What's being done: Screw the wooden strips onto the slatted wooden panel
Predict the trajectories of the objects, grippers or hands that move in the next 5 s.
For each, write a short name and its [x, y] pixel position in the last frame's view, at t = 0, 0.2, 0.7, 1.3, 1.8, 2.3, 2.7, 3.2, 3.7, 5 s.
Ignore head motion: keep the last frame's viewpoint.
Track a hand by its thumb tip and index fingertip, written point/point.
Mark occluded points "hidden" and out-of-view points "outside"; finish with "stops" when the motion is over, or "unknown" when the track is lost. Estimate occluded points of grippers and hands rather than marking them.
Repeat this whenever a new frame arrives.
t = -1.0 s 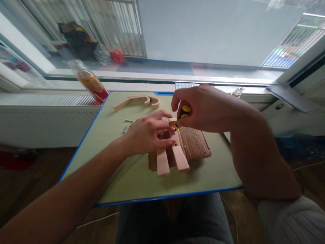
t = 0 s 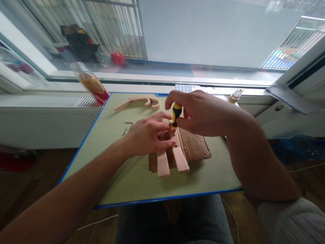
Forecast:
right hand: [182, 120]/[169, 114] [180, 119]/[173, 116] [182, 118]/[179, 117] [171, 117]/[175, 116] [174, 117]/[172, 114] [177, 122]/[175, 119] [176, 121]/[172, 118] [178, 124]/[178, 120] [170, 119]/[179, 119] [174, 119]/[171, 112]

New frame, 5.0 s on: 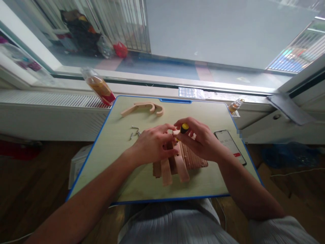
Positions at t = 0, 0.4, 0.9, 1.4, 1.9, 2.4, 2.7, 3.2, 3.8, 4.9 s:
right hand: [179, 135]/[176, 128] [175, 133]/[172, 124] [180, 134]/[177, 122] [179, 137]/[177, 121] [176, 137]/[181, 126] [179, 139]/[179, 131] [176, 141]/[180, 134] [177, 139]/[177, 135] [175, 139]/[178, 133] [175, 140]/[179, 129]

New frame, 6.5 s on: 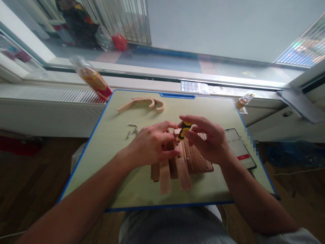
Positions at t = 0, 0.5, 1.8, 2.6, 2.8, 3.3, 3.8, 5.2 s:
right hand: [186, 135]/[181, 118] [185, 137]/[183, 121] [190, 131]/[182, 124] [192, 132]/[183, 128] [190, 135]/[183, 129] [190, 133]/[180, 127] [186, 138]/[187, 129] [186, 136]/[187, 131]

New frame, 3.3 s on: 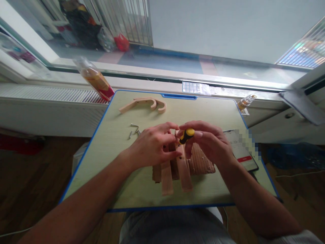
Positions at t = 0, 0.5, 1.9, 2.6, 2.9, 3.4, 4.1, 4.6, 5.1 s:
right hand: [193, 134]/[183, 128] [189, 139]/[190, 130] [189, 138]/[189, 132] [189, 138]/[186, 132] [189, 138]/[186, 129] [188, 138]/[193, 132] [189, 138]/[191, 133] [193, 133]/[184, 129] [188, 140]/[191, 133]

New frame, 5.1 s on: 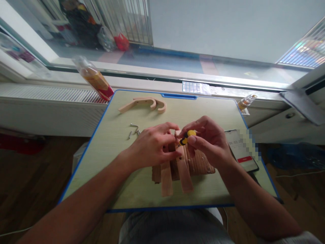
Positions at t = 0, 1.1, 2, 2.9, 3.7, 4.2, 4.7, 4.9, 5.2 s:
right hand: [188, 141]/[191, 133] [188, 142]/[188, 132] [190, 140]/[189, 131] [187, 144]/[193, 133] [188, 139]/[192, 132] [189, 138]/[188, 133] [191, 133]/[182, 128] [189, 137]/[185, 131] [189, 138]/[185, 127]

